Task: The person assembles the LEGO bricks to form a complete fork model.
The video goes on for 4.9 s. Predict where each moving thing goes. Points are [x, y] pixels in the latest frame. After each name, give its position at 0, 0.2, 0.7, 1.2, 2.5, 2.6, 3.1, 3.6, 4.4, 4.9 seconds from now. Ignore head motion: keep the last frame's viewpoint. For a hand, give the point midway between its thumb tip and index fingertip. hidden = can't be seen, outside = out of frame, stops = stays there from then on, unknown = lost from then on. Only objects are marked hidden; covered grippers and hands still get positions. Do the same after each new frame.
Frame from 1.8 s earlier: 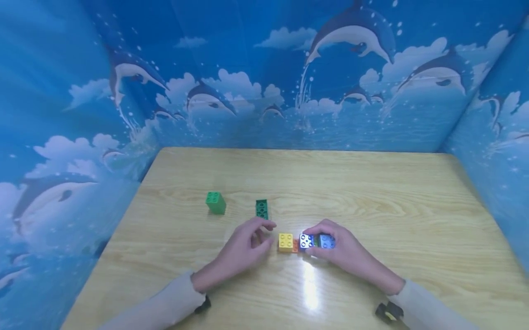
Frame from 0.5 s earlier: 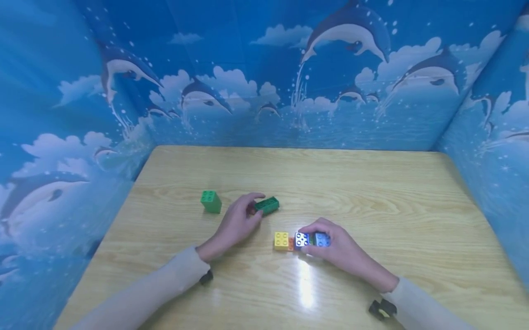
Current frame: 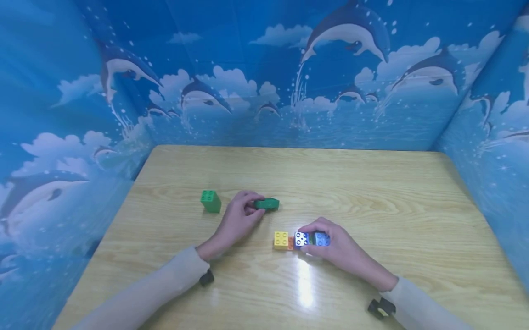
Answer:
flat dark green LEGO plate: [266, 204] [269, 206] [273, 207] [282, 206] [293, 208] stops
multicolored three-pronged LEGO assembly: [302, 241] [302, 241] [302, 241] [302, 241] [302, 241] [302, 241] [302, 241] [302, 240] [297, 215] [295, 200]
left hand: [264, 206] [265, 202] [267, 205] [275, 205] [279, 207] [278, 211] [280, 239] [279, 243] [275, 213] [275, 199]
right hand: [300, 241] [300, 241] [300, 241] [300, 240] [301, 238] [305, 236] [320, 244] [318, 243] [316, 218] [315, 204]

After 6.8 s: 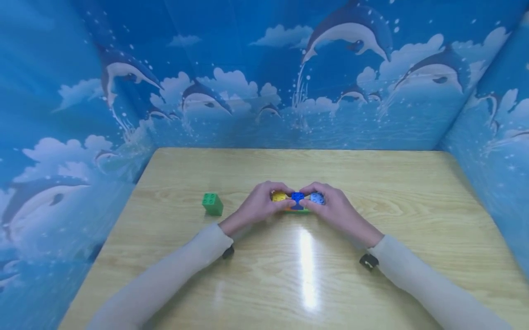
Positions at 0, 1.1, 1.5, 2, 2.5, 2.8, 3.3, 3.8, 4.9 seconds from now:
tall green LEGO block: [212, 204] [212, 204] [212, 204] [212, 204] [212, 205] [216, 208] [221, 212] [246, 218] [298, 233]
left hand: [295, 199] [275, 198] [247, 196] [214, 194] [212, 202] [214, 209] [220, 216] [246, 220] [296, 234]

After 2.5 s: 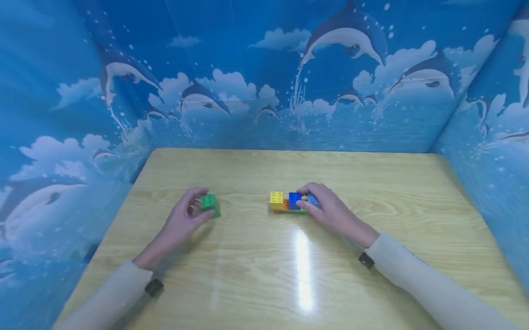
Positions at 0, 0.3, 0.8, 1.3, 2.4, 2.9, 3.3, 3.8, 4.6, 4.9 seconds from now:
tall green LEGO block: [211, 204] [214, 208] [220, 212] [244, 217] [296, 232] stops
left hand: [210, 202] [212, 209] [218, 216] [244, 220] [293, 234] [285, 233] [262, 204] [273, 203] [271, 193] [271, 196]
right hand: [296, 198] [297, 199] [296, 199] [296, 199] [296, 199] [298, 195] [315, 193] [314, 202] [317, 192] [320, 196]

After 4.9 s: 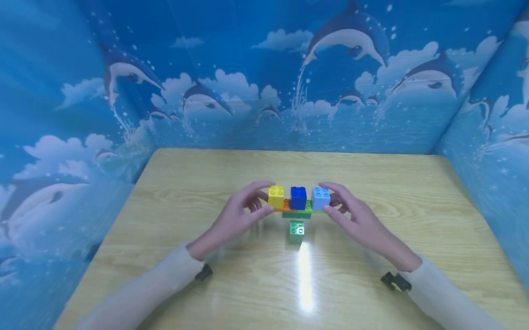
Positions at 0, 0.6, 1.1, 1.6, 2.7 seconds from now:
flat dark green LEGO plate: [297, 215] [298, 228] stops
multicolored three-pronged LEGO assembly: [298, 199] [299, 212] [299, 214] [299, 218] [299, 218]
left hand: [273, 196] [273, 209] [274, 212] [273, 218] [273, 220]
right hand: [322, 196] [324, 209] [324, 212] [325, 219] [323, 222]

